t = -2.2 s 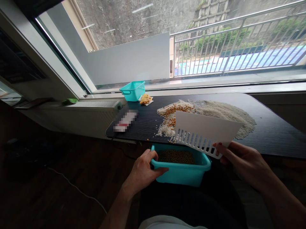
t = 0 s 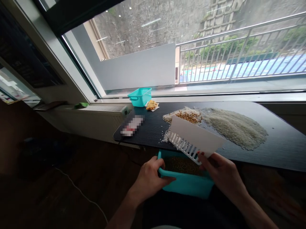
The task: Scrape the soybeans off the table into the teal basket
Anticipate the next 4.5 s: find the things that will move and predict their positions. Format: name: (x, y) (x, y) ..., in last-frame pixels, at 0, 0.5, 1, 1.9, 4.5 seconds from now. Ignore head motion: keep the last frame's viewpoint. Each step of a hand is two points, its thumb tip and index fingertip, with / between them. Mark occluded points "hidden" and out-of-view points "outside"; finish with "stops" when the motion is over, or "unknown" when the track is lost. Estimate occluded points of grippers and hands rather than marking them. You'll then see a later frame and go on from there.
white slotted plastic scraper: (193, 138) (225, 136) (250, 130) hidden (233, 139)
teal basket with soybeans: (185, 174) (187, 174) (185, 175) (187, 174) (211, 185)
left hand: (171, 179)/(161, 174) (170, 177)/(162, 175) (170, 175)/(160, 175) (170, 176)/(162, 174) (186, 184)/(175, 175)
right hand: (196, 152)/(196, 157) (226, 153)/(227, 158) (250, 142)/(253, 152) unknown

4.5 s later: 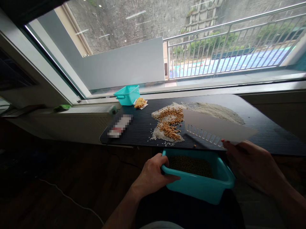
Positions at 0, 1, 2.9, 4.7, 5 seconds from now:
white slotted plastic scraper: (215, 130) (198, 125) hidden (221, 130) (224, 127)
teal basket with soybeans: (197, 176) (190, 173) (185, 172) stops
left hand: (175, 178)/(164, 171) (170, 176)/(160, 171) (167, 177)/(155, 173) (166, 175)/(156, 174) (165, 174)/(156, 173)
right hand: (222, 141)/(226, 151) (208, 127)/(209, 131) unknown

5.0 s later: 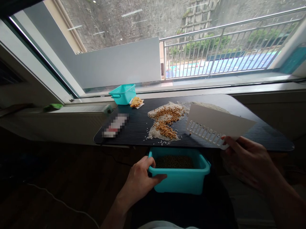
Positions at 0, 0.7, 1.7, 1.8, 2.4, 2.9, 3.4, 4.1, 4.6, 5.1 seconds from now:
white slotted plastic scraper: (218, 126) (207, 130) (182, 134) (183, 132) (201, 130) (196, 131) (200, 133) (200, 133) (200, 133) (204, 128)
right hand: (221, 136)/(223, 146) (215, 142)/(214, 146) (189, 144)/(194, 153) (189, 142)/(194, 150) (205, 142)/(208, 148) (202, 142)/(204, 148) (206, 147)/(207, 150) unknown

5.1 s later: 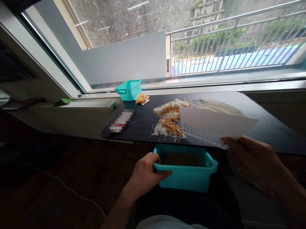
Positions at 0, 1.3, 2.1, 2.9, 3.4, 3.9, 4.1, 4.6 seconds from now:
white slotted plastic scraper: (214, 126) (203, 126) (205, 128) (204, 128) (200, 134) (216, 129) (208, 128) (205, 130)
right hand: (221, 138)/(226, 149) (211, 136)/(214, 145) (213, 138)/(218, 148) (210, 138)/(214, 147) (209, 147)/(207, 152) (221, 143)/(221, 148) (212, 141)/(214, 147) (212, 142)/(213, 149)

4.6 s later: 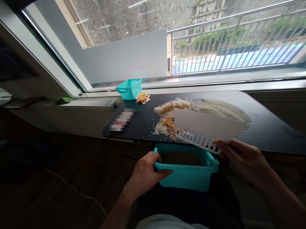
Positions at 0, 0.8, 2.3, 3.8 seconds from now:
white slotted plastic scraper: (206, 129) (201, 132) (163, 124) (240, 132)
teal basket with soybeans: (185, 166) (186, 166) (180, 164) (209, 172)
left hand: (166, 169)/(158, 168) (167, 170)/(158, 167) (164, 167)/(157, 165) (187, 170)/(173, 162)
right hand: (213, 141)/(214, 149) (208, 144)/(208, 150) (172, 132)/(175, 140) (253, 141)/(256, 150)

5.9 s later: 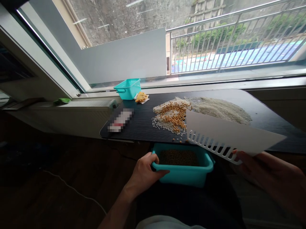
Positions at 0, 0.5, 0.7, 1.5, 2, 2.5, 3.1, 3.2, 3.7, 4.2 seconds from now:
white slotted plastic scraper: (228, 135) (216, 136) (208, 137) (206, 124) (205, 124) (203, 123) (204, 122) (202, 123) stops
right hand: (234, 153)/(231, 155) (223, 153)/(222, 155) (217, 151)/(216, 155) (211, 137)/(214, 147) (210, 137)/(213, 146) (208, 135)/(212, 145) (209, 134)/(212, 144) (207, 134)/(210, 143) stops

